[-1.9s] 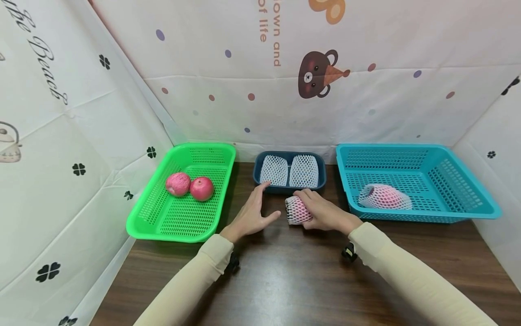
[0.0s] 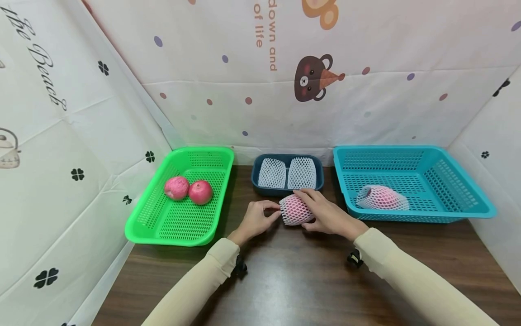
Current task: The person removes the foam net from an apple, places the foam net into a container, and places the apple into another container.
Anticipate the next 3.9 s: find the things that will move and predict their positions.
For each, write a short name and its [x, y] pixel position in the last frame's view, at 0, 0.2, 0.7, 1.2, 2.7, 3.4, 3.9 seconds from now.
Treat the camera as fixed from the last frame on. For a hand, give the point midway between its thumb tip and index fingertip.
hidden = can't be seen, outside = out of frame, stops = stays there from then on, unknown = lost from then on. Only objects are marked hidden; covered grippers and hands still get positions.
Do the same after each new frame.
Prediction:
white foam net: [296, 209] [296, 209] [299, 209] [303, 209] [308, 210] [303, 211] [300, 210]
left hand: [283, 212] [284, 212] [288, 210] [294, 210] [299, 210] [295, 212] [289, 212]
right hand: [300, 209] [300, 208] [302, 208] [308, 210] [318, 212] [313, 212] [310, 210]

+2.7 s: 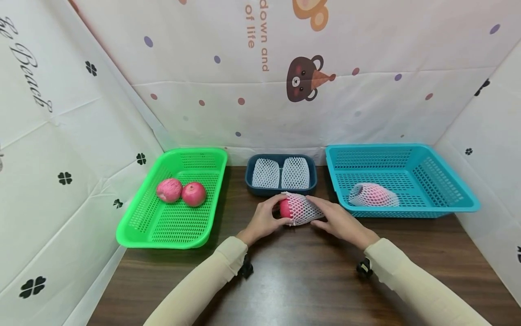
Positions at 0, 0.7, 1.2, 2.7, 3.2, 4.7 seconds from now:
red apple: [292, 209] [288, 210] [281, 209] [270, 215] stops
white foam net: [302, 209] [297, 210] [294, 209] [292, 204] [294, 196] [267, 161]
left hand: [293, 210] [289, 211] [284, 212] [274, 215] stops
right hand: [311, 211] [307, 211] [304, 209] [305, 199] [304, 186] [274, 162]

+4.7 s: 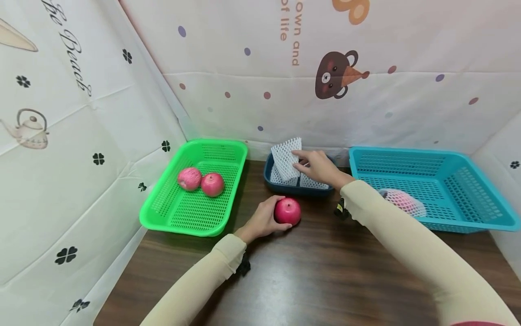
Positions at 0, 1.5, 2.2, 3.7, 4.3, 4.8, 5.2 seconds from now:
red apple: [287, 212] [287, 212] [287, 211] [288, 211] [290, 212] [286, 213] [277, 206]
right hand: [295, 159] [290, 169] [279, 171] [279, 174] [285, 179] [286, 180] [287, 184]

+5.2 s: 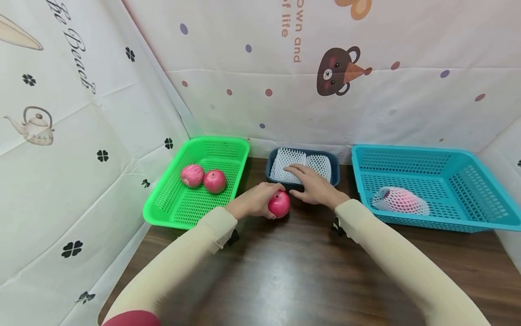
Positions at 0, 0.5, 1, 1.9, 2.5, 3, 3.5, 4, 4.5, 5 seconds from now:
red apple: [278, 204] [270, 192] [254, 181] [222, 172] [206, 170] [196, 172] [188, 174] [184, 180] [185, 188] [191, 190]
left hand: [283, 206] [274, 195] [257, 183] [226, 173] [209, 172] [199, 174] [189, 175] [185, 180] [188, 182] [192, 190]
right hand: [288, 181] [284, 192] [272, 193] [253, 188] [243, 184] [235, 184] [229, 188] [228, 194] stops

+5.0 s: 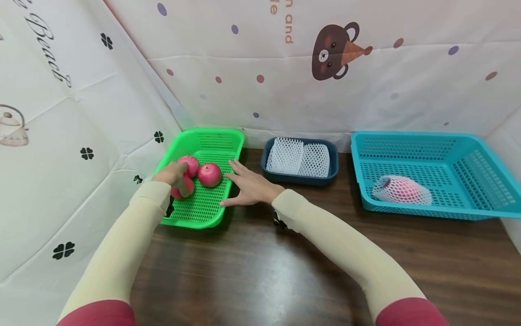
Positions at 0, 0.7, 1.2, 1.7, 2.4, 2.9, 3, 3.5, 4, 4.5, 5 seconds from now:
left hand: [184, 185] [186, 183] [186, 185] [186, 176] [195, 169] [208, 158] [212, 155] [226, 150] [242, 149] [264, 150] [283, 155]
right hand: [223, 190] [223, 190] [222, 190] [220, 189] [230, 181] unknown

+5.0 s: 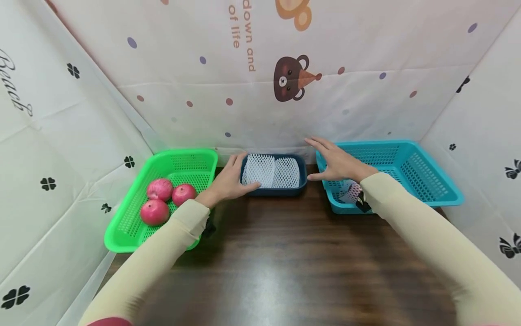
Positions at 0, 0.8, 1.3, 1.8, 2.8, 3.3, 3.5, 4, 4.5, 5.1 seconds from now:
left hand: [256, 168] [293, 175] [311, 182] [321, 184] [334, 190] stops

